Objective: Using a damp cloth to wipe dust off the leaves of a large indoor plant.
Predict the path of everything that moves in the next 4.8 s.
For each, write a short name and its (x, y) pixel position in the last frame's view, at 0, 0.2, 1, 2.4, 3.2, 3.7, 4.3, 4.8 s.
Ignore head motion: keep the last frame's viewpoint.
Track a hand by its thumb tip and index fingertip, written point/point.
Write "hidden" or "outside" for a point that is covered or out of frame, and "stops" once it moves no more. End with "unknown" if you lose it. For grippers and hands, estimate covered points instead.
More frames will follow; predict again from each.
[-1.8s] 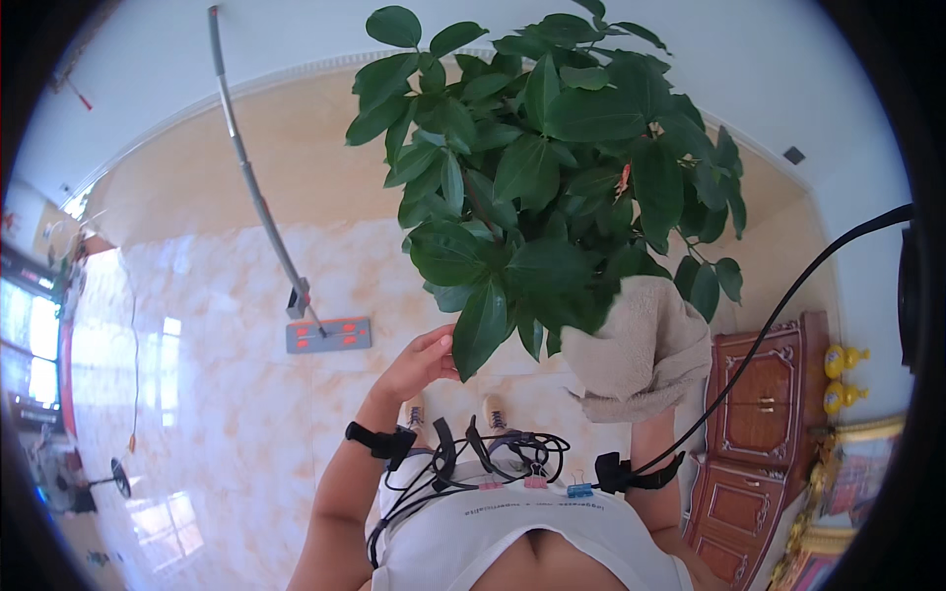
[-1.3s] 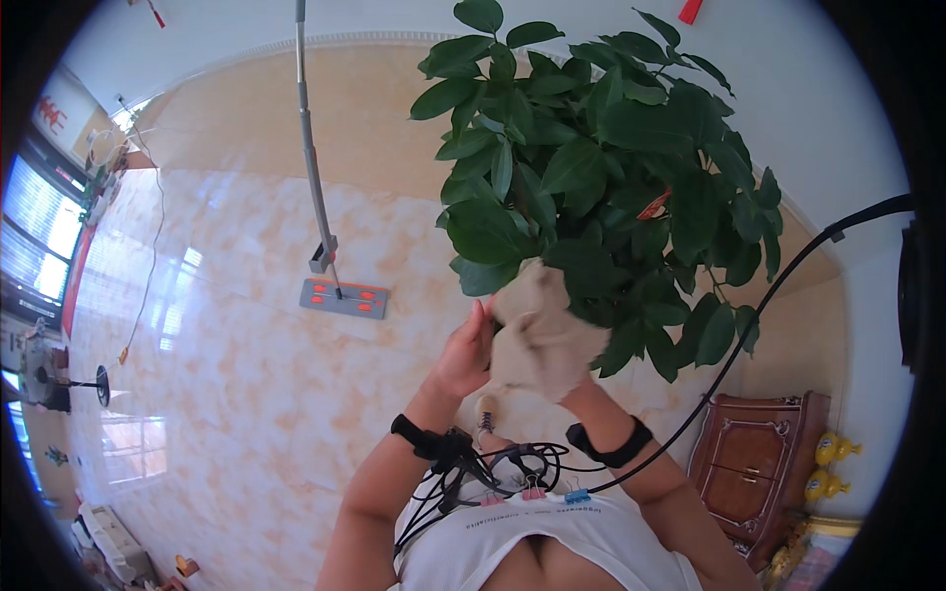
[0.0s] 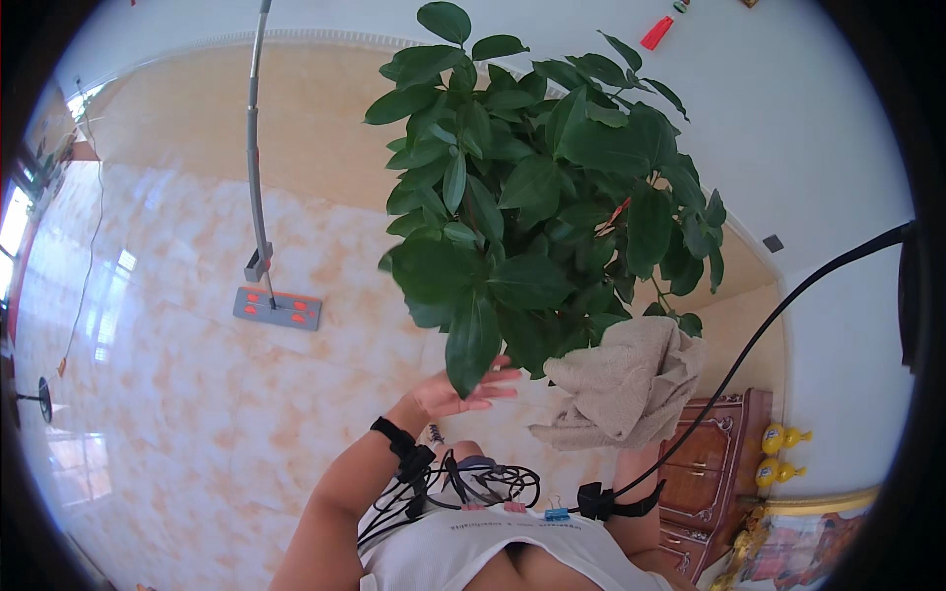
beige cloth: (624, 384) (634, 374) (617, 292) (545, 279) (604, 358) (437, 387) (458, 312) (426, 344)
left hand: (473, 382)/(501, 356) (499, 416)/(527, 376) (469, 276)/(494, 257) (484, 288)/(508, 266) (480, 360)/(493, 359) (399, 293)/(420, 295) (445, 304)/(465, 289) (429, 294)/(454, 292)
right hand: (678, 380)/(667, 352) (669, 371)/(672, 345) (629, 264)/(617, 236) (521, 277)/(525, 262) (603, 348)/(595, 319) (424, 384)/(410, 355) (490, 312)/(478, 286) (451, 357)/(429, 331)

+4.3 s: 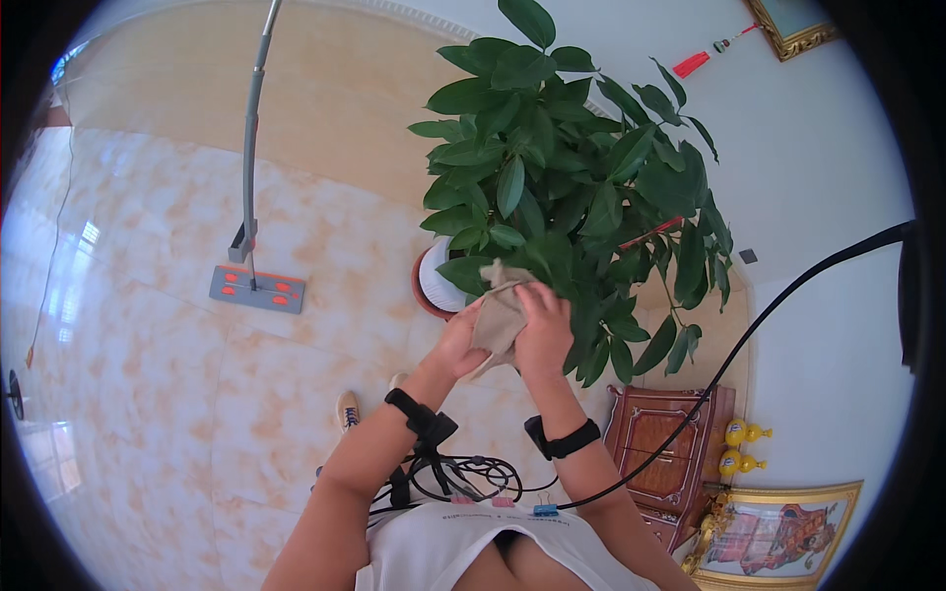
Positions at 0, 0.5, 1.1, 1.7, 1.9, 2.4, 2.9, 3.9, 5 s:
beige cloth: (498, 315) (472, 349) (450, 363) (480, 339) (472, 350) (495, 362) (414, 315) (410, 268) (439, 228)
left hand: (489, 308)/(504, 292) (473, 297)/(497, 296) (463, 298)/(457, 289) (451, 283)/(468, 283) (453, 283)/(475, 284) (448, 286)/(473, 289) (394, 294)/(416, 285) (432, 245)/(439, 246) (427, 219)/(447, 221)
right hand: (530, 316)/(520, 291) (496, 361)/(477, 336) (449, 350)/(445, 322) (504, 306)/(519, 291) (471, 308)/(484, 290) (488, 308)/(501, 291) (417, 317)/(423, 293) (416, 264)/(428, 251) (449, 247)/(465, 223)

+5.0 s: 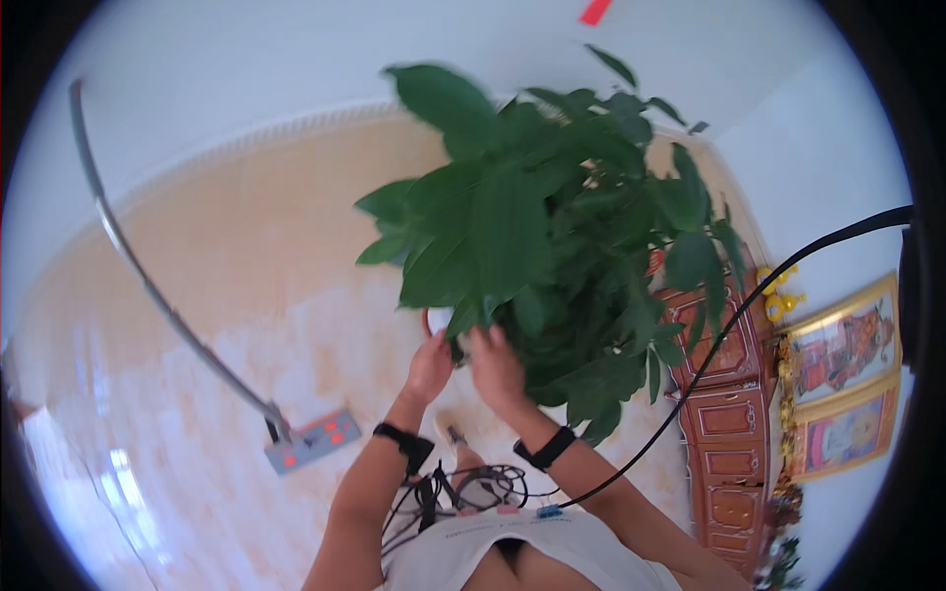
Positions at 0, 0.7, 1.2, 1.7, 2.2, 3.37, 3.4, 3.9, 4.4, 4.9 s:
beige cloth: (460, 349) (427, 337) (457, 338) (455, 363) (510, 423) (725, 391) (726, 388) (705, 381) (683, 309) (668, 320)
left hand: (438, 338)/(454, 324) (423, 301)/(437, 293) (445, 289)/(461, 285) (423, 294)/(448, 295) (360, 303)/(361, 294) (675, 403)/(666, 397) (670, 396)/(662, 392) (627, 367)/(623, 359) (645, 353)/(640, 343) (637, 325)/(632, 315)
right hand: (480, 359)/(479, 330) (434, 347)/(436, 315) (466, 324)/(481, 294) (456, 335)/(461, 303) (519, 426)/(493, 392) (733, 392)/(726, 372) (736, 388)/(728, 369) (717, 379)/(699, 375) (691, 298)/(673, 280) (673, 317)/(661, 306)

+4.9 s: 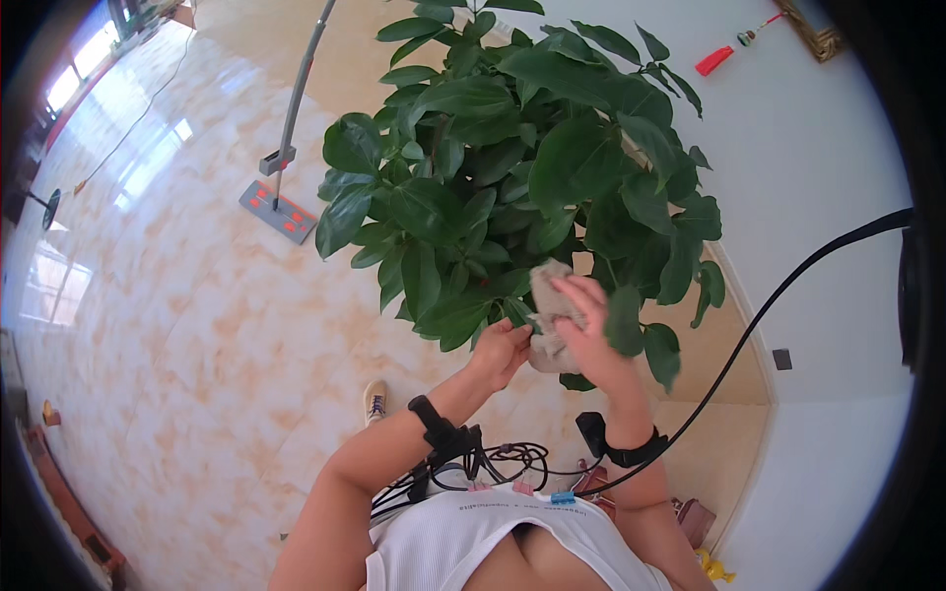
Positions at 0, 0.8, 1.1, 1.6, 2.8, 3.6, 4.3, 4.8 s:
beige cloth: (553, 316) (522, 331) (549, 364) (532, 363) (509, 270) (532, 247) (526, 291) (543, 250)
left hand: (528, 326)/(536, 316) (533, 349)/(538, 321) (527, 353)/(534, 321) (509, 344)/(528, 314) (513, 211)/(520, 209) (504, 201)/(526, 213) (511, 194)/(526, 208) (546, 201)/(548, 196)
right hand: (562, 323)/(559, 286) (539, 323)/(524, 294) (553, 352)/(538, 329) (541, 376)/(525, 340) (518, 247)/(529, 220) (539, 223)/(541, 198) (535, 276)/(525, 252) (554, 248)/(557, 216)

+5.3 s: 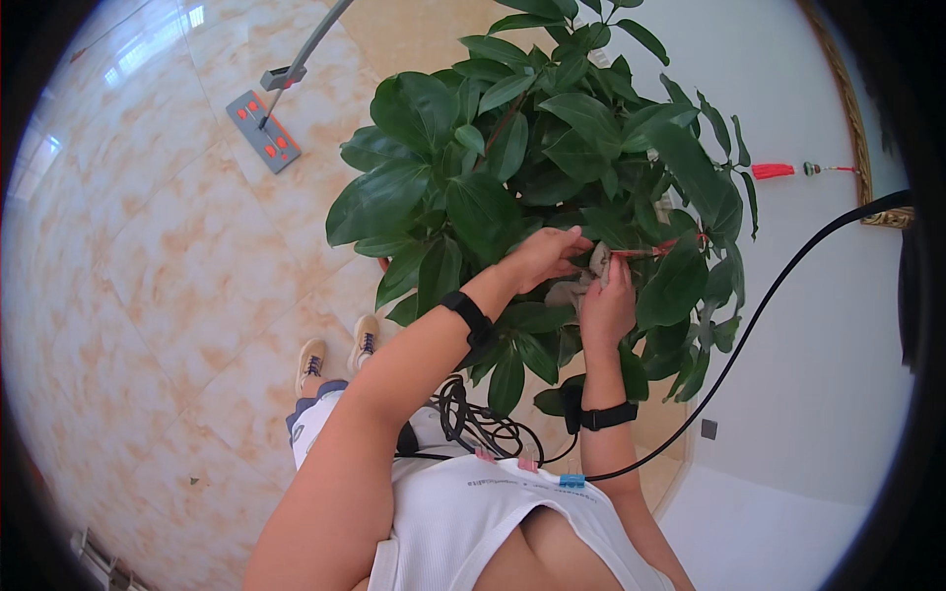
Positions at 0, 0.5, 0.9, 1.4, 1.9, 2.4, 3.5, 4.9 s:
beige cloth: (581, 281) (570, 276) (570, 320) (543, 341) (546, 314) (549, 298) (603, 271) (517, 235)
left hand: (574, 226)/(586, 245) (570, 217)/(589, 241) (567, 237)/(569, 232) (545, 328)/(553, 311) (537, 312)/(535, 302) (514, 273)/(525, 248) (587, 219)/(604, 226) (533, 229)/(548, 230)
right hand: (595, 280)/(610, 248) (586, 288)/(597, 256) (583, 316)/(583, 284) (595, 318)/(574, 301) (570, 315)/(555, 286) (562, 287)/(563, 258) (603, 262)/(627, 239) (540, 217)/(537, 195)

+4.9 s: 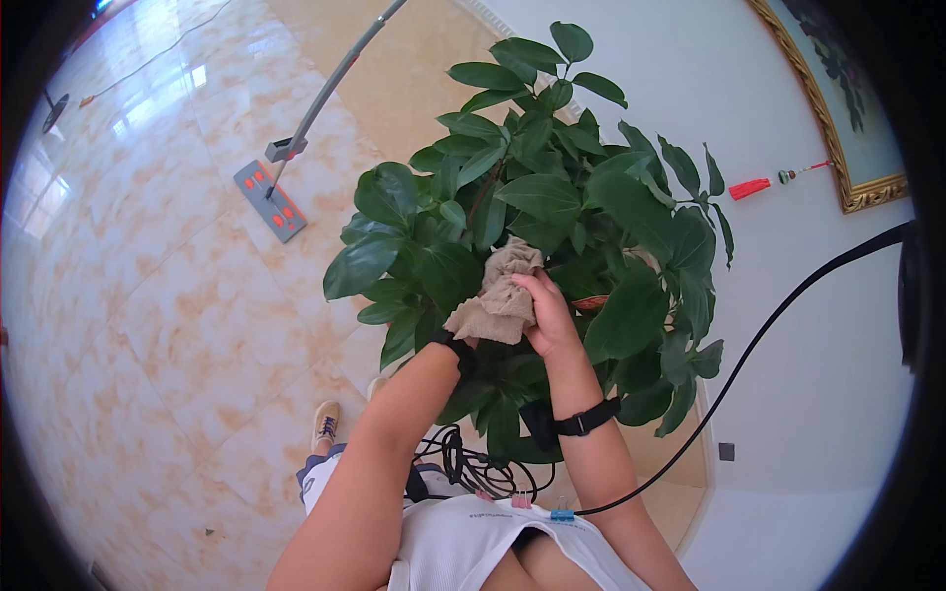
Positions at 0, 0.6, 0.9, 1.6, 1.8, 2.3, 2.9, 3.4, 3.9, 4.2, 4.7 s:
beige cloth: (500, 295) (533, 303) (561, 292) (513, 313) (522, 301) (530, 306) (495, 280) (529, 269) (523, 262) (519, 273) (499, 338)
left hand: (517, 287)/(532, 286) (534, 263)/(552, 267) (534, 270)/(552, 275) (515, 245)/(526, 246) (518, 253)/(533, 254) (555, 265)/(564, 271) (531, 245)/(542, 252) (535, 248)/(549, 259) (532, 236)/(546, 249) (532, 238)/(546, 251) (504, 227)/(510, 224)
right hand: (518, 277)/(515, 256) (548, 310)/(548, 276) (571, 294)/(588, 268) (531, 296)/(526, 273) (546, 284)/(523, 253) (535, 308)/(542, 284) (521, 307)/(524, 270) (548, 285)/(557, 267) (548, 266)/(551, 265) (545, 271)/(549, 271) (508, 338)/(502, 309)

